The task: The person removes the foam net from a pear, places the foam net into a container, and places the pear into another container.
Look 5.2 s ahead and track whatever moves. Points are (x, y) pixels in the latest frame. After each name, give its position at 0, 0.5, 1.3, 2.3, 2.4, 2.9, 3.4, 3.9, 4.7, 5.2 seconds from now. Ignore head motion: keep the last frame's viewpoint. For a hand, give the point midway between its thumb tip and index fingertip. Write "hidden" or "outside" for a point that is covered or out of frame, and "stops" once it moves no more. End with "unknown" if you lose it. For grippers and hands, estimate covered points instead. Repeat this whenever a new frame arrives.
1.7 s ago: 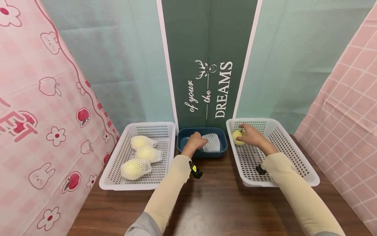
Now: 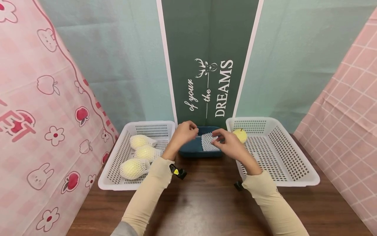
left hand: (201, 129) (192, 127) (175, 127) (152, 131) (150, 132) (147, 138) (148, 143) (148, 148) (149, 154) (150, 155)
right hand: (216, 139) (204, 142) (188, 149) (181, 151) (180, 151) (177, 153) (175, 159) (174, 161) stops

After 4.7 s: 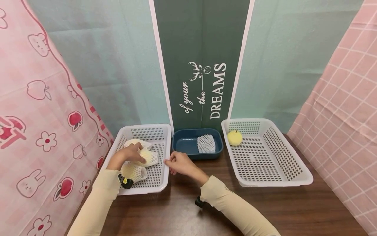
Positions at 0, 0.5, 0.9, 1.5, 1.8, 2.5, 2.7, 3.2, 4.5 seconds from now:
left hand: (145, 157) (146, 158) (146, 158) (147, 158) (147, 158) (150, 158) (150, 160) (150, 160) (151, 153)

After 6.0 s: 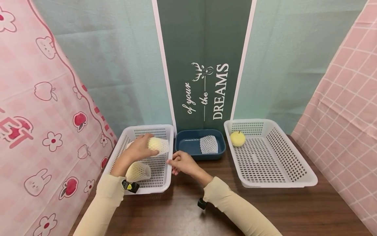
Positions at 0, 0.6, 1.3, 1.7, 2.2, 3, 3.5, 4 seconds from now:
yellow pear: (154, 144) (154, 142) (160, 141) (165, 142) (171, 143) (181, 144) (189, 145) (192, 145)
white foam net: (157, 145) (158, 142) (164, 141) (169, 142) (175, 144) (185, 145) (192, 145) (196, 146)
left hand: (158, 144) (158, 141) (164, 141) (169, 141) (176, 142) (186, 143) (194, 145) (198, 145)
right hand: (171, 163) (172, 162) (180, 153) (187, 145) (191, 143) (198, 145) (208, 145) (207, 146)

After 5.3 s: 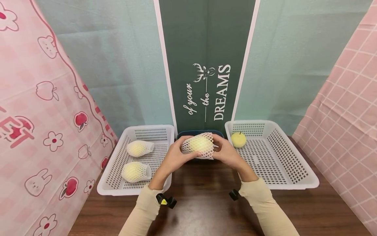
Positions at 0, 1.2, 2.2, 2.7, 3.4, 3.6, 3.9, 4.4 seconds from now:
yellow pear: (200, 145) (207, 144) (212, 143) (213, 143) (220, 140) (222, 139) (224, 137) (229, 134)
left hand: (201, 146) (195, 145) (190, 144) (190, 143) (189, 141) (189, 140) (191, 140) (195, 138)
right hand: (211, 146) (215, 143) (217, 143) (218, 142) (225, 139) (227, 138) (231, 136) (235, 133)

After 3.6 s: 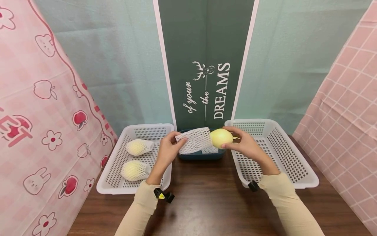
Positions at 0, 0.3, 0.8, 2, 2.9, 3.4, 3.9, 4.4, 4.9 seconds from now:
yellow pear: (221, 138) (224, 136) (228, 133) (245, 130) (250, 131) (253, 133) (254, 135) (255, 137) (256, 140)
white foam net: (194, 140) (196, 140) (200, 138) (205, 134) (202, 135) (201, 139) (201, 141) stops
left hand: (189, 139) (190, 139) (194, 137) (200, 135) (199, 138) (198, 140) (195, 140) (197, 144) (199, 147)
right hand: (227, 137) (230, 135) (235, 131) (250, 128) (255, 130) (259, 132) (261, 133) (261, 136) (263, 138)

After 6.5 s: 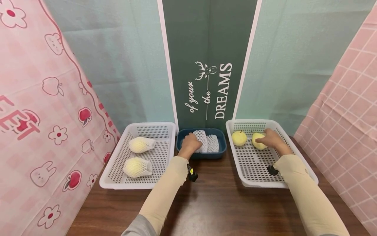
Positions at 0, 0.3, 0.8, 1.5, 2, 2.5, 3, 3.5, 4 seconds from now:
left hand: (199, 140) (198, 138) (198, 138) (196, 133) (192, 132) (188, 133) (182, 133) (178, 134) (172, 134)
right hand: (268, 136) (267, 133) (257, 134) (243, 136) (230, 139) (215, 145) (200, 151) (189, 155) (180, 156)

